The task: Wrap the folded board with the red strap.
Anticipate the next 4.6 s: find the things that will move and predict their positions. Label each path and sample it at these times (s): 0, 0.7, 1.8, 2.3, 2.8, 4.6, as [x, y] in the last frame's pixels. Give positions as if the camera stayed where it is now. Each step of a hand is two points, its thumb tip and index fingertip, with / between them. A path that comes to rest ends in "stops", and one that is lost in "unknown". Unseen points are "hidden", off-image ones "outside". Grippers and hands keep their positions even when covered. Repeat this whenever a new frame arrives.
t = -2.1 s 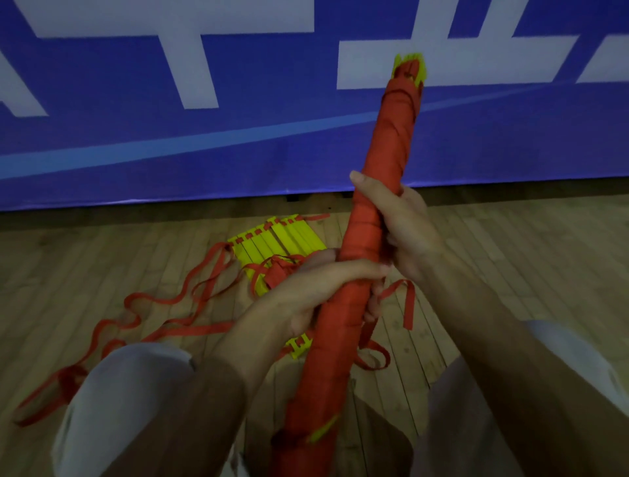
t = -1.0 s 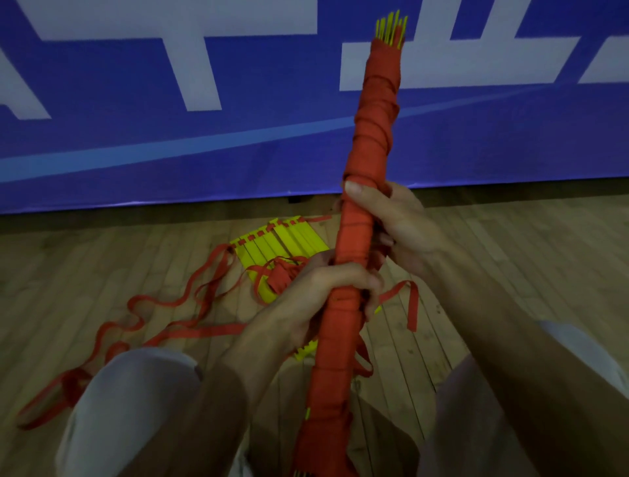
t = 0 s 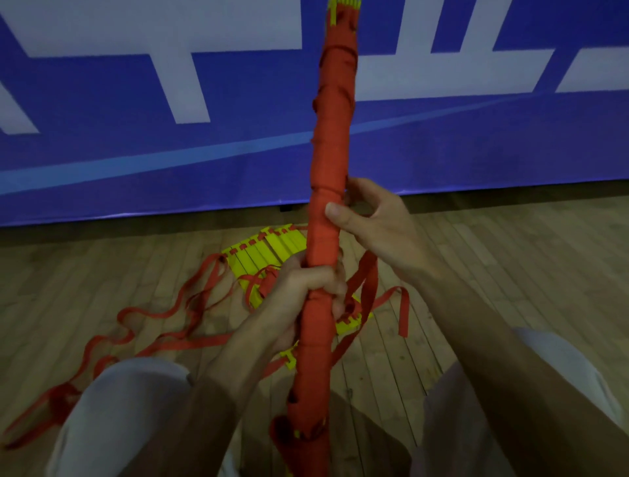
yellow slat bundle wrapped in red strap: [323, 236] [365, 243] [376, 231] [346, 236] [355, 251] [333, 235]
left hand: [345, 293]/[345, 269] [374, 291]/[353, 254] [372, 290]/[361, 270] [344, 304]/[343, 280] [365, 304]/[378, 294] [346, 299]/[336, 280]
right hand: [320, 206]/[325, 187] [340, 204]/[367, 205] [354, 188]/[376, 204] [339, 187]/[367, 197] [338, 196]/[347, 203] [347, 193]/[339, 207]

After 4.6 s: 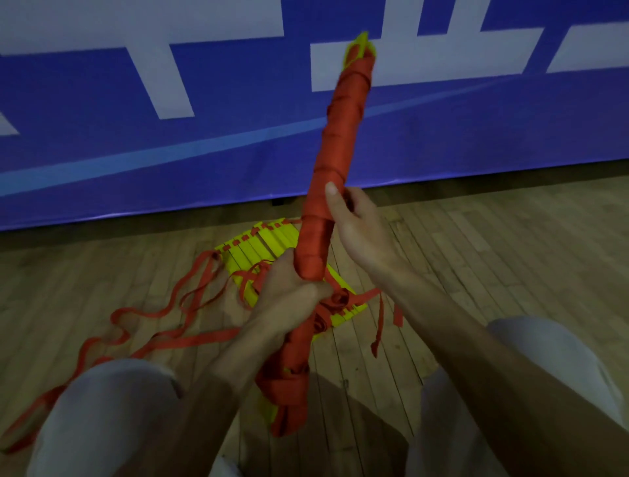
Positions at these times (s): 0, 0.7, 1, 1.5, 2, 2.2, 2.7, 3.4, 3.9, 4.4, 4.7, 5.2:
yellow slat bundle wrapped in red strap: [316, 226] [321, 233] [331, 232] [309, 214] [332, 199] [344, 185] [311, 211] [357, 199] [316, 200] [322, 206] [350, 185] [396, 208]
left hand: [331, 291]/[320, 272] [337, 277]/[344, 277] [349, 293]/[321, 258] [324, 286]/[317, 266] [351, 276]/[352, 267] [354, 279]/[329, 260] unknown
right hand: [328, 182]/[322, 198] [313, 191]/[309, 210] [315, 199]/[324, 219] [319, 193]/[321, 190] [317, 182]/[333, 189] [315, 192]/[348, 198] [306, 188]/[332, 183] [319, 194]/[337, 204] [325, 198]/[331, 179] [315, 197]/[312, 206] [328, 197]/[335, 195] [390, 203]/[383, 218]

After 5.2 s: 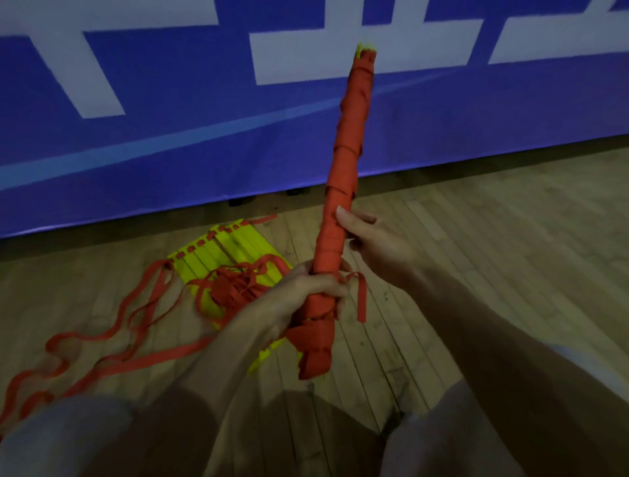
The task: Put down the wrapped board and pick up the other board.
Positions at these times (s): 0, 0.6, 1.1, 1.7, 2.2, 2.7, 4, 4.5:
yellow slat bundle wrapped in red strap: [337, 211] [367, 279] [382, 291] stops
folding yellow slat board with red strap: [239, 283] [239, 283] [239, 283] [244, 287] [239, 285] [236, 274] [255, 328] [254, 322]
left hand: [351, 297]/[352, 276] [360, 313]/[360, 306] [315, 326]/[320, 321] [242, 353]/[239, 365] [252, 344]/[234, 349] [230, 292]/[220, 289] [159, 214]/[197, 192] [249, 240]/[238, 203]
right hand: [329, 208]/[325, 223] [356, 277]/[366, 281] [372, 299]/[392, 298] [321, 312]/[329, 306] [314, 311]/[323, 304] [291, 293]/[298, 284] [268, 233]/[280, 223] [277, 242]/[250, 224]

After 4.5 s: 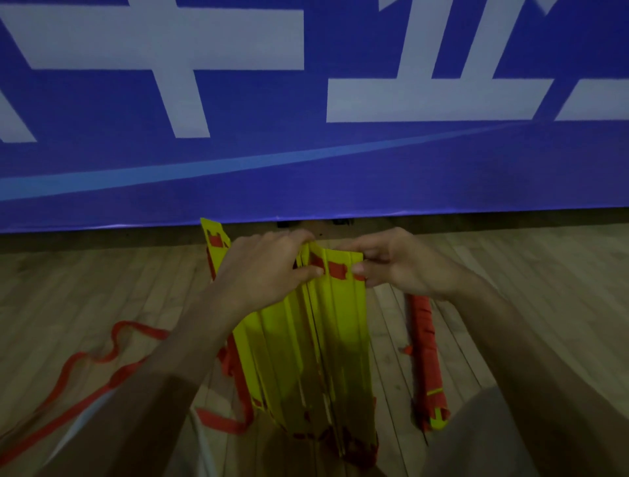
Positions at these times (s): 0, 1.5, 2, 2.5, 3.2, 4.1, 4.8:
folding yellow slat board with red strap: [305, 344] [293, 353] [283, 354] [286, 357] [293, 357] [299, 360] [304, 358]
left hand: [328, 264]/[320, 229] [325, 279]/[323, 226] [319, 295]/[320, 236] [331, 288]/[326, 233] [314, 284]/[331, 249] [337, 287]/[337, 259] [344, 305]/[342, 269]
right hand: [353, 270]/[330, 250] [329, 269]/[340, 272] [326, 285]/[333, 271] [323, 298]/[321, 269] [332, 290]/[320, 271] [340, 287]/[339, 277] [354, 272]/[344, 264]

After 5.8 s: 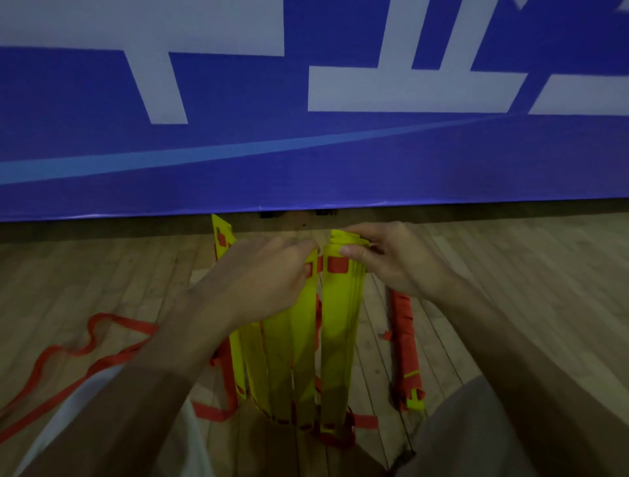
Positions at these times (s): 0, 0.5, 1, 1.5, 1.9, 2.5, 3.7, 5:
folding yellow slat board with red strap: [295, 334] [287, 335] [297, 333] [299, 335] [302, 335] [301, 337] [312, 339] [286, 289]
left hand: [321, 260]/[324, 244] [336, 262]/[316, 254] [326, 262]/[302, 251] [318, 254]/[299, 252] [310, 267]/[313, 245] [335, 276]/[313, 258] [333, 274]/[321, 235] [330, 249]/[315, 215]
right hand: [336, 248]/[331, 237] [320, 234]/[321, 229] [330, 240]/[323, 234] [318, 245]/[320, 239] [328, 236]/[332, 241] [315, 237]/[308, 232] [320, 247]/[315, 236] [315, 224]/[316, 215]

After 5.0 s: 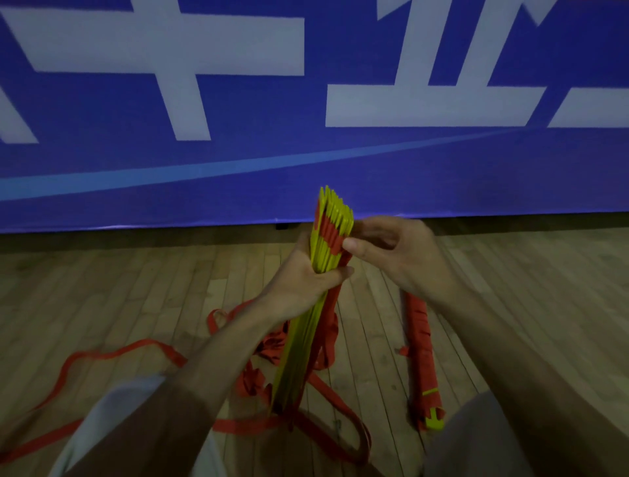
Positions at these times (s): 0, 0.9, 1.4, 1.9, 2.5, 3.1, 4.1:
folding yellow slat board with red strap: [311, 305] [293, 285] [345, 235] [364, 216] [372, 220] [244, 192] [266, 204]
left hand: [354, 265]/[338, 231] [331, 225]/[320, 214] [329, 208]/[314, 194] [371, 293]/[364, 258] [371, 285]/[359, 271] [271, 192]/[272, 202] [259, 193]/[296, 206]
right hand: [340, 242]/[341, 232] [278, 323]/[290, 259] [324, 245]/[337, 243] [340, 218]/[352, 219] [367, 175]/[366, 187] [298, 284]/[303, 286] [292, 283]/[294, 267]

